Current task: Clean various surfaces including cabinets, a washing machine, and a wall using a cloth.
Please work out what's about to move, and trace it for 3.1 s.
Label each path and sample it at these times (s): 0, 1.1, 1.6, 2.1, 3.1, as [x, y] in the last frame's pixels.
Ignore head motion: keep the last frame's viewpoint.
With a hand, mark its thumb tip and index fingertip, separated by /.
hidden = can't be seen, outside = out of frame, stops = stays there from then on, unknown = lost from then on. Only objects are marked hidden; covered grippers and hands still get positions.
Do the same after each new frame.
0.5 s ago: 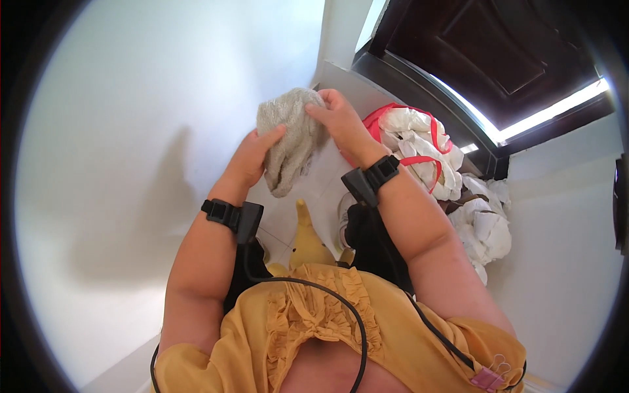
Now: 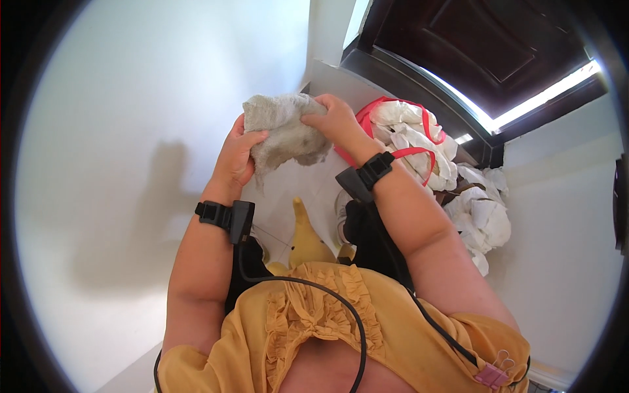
gray cleaning cloth: [285, 133] [306, 102] [274, 154] [276, 139] [429, 95]
left hand: [266, 131]/[262, 109] [256, 124]/[269, 124] [255, 125]/[270, 122] [254, 107]/[290, 100] [397, 74]/[398, 78]
right hand: [303, 120]/[312, 102] [342, 77]/[309, 78] [278, 107]/[261, 116] [272, 133]/[290, 97] [439, 92]/[437, 90]

